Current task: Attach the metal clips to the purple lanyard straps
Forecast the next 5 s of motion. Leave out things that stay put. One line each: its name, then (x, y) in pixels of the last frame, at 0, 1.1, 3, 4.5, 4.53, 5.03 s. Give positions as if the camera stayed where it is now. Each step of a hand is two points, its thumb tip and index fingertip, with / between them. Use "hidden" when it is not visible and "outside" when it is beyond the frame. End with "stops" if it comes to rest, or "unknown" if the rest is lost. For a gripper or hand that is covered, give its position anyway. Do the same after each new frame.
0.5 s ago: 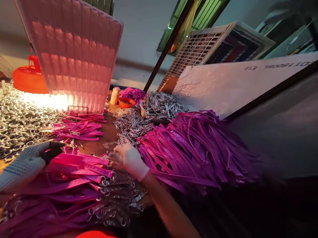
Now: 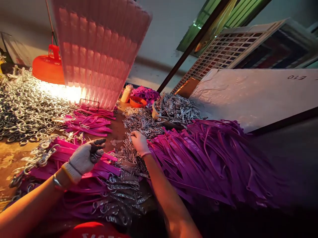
purple strap: hidden hidden (86, 157) (75, 151) stops
metal clip: (130, 135) (112, 160) (114, 175) hidden hidden hidden
metal clip: hidden hidden hidden (121, 192) (121, 192) (103, 177)
handful of metal rings: (94, 156) hidden hidden (95, 201) (96, 201) hidden
left hand: (99, 149)/(104, 142) (107, 164)/(107, 168) unknown
right hand: (132, 137)/(129, 136) (111, 164)/(110, 151) (110, 180)/(113, 166) (124, 204)/(121, 195) (123, 204)/(121, 196) (107, 194)/(100, 183)

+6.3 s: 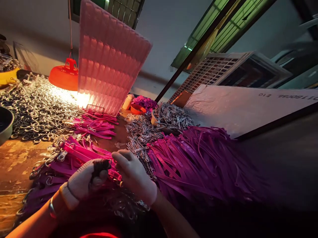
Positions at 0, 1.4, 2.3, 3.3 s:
metal clip: (113, 161) (125, 147) (113, 151) hidden
right hand: (116, 164)/(108, 158) (129, 148)/(124, 143) (113, 157)/(112, 147) (137, 151)/(135, 149)

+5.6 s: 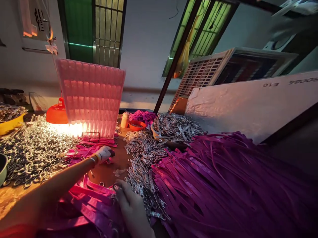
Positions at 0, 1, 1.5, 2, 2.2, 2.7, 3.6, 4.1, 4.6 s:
purple strap: hidden (90, 188) (93, 196) (99, 194) hidden hidden hidden hidden hidden
metal clip: (116, 187) (101, 200) (102, 207) hidden hidden hidden hidden hidden hidden
metal clip: hidden hidden hidden hidden hidden (127, 168) (102, 200) (122, 179) (116, 185)
right hand: (117, 189)/(113, 183) (96, 213)/(101, 198) (101, 209)/(109, 205) (140, 162)/(141, 164) (135, 160)/(139, 159) (133, 173)/(128, 170) (104, 210)/(106, 221) (124, 183)/(119, 182) (118, 187)/(114, 180)

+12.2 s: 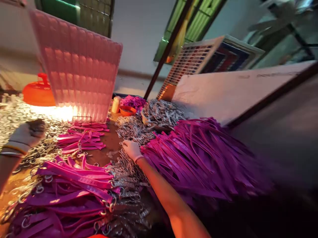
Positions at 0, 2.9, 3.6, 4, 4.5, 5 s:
metal clip: (121, 143) (20, 159) (46, 145) (80, 151) (103, 153) (99, 162)
handful of metal rings: (36, 129) outside (30, 154) (67, 168) (90, 167) (89, 171)
left hand: (46, 122)/(50, 123) (0, 161)/(6, 157) (38, 144)/(34, 144) (78, 155)/(80, 156) (97, 160)/(99, 158) (97, 164)/(96, 165)
right hand: (124, 147)/(123, 148) (21, 159)/(17, 161) (48, 150)/(47, 143) (83, 152)/(77, 147) (104, 154)/(102, 149) (101, 161)/(104, 165)

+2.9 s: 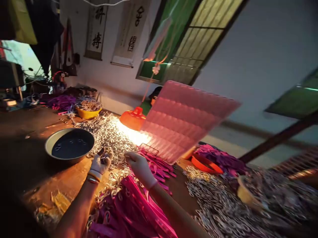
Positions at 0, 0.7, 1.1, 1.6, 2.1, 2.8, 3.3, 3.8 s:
purple strap: hidden hidden hidden hidden hidden (162, 177) (183, 201) (187, 220)
metal clip: (125, 157) (154, 161) (179, 184) (197, 203) (185, 209) hidden hidden hidden
handful of metal rings: (104, 157) (130, 158) (157, 191) (181, 208) (176, 212) (161, 191) (177, 209) (173, 227)
left hand: (107, 149)/(110, 149) (136, 153)/(136, 152) (168, 184)/(171, 188) (195, 209)/(192, 206) (187, 211)/(185, 211) (168, 185)/(170, 184) (180, 213)/(186, 218) (187, 220)/(180, 217)
right hand: (126, 158)/(122, 157) (156, 166)/(153, 159) (182, 188)/(176, 178) (199, 206)/(194, 197) (189, 211)/(190, 218) (171, 181)/(171, 187) (193, 210)/(191, 219) (195, 234)/(185, 217)

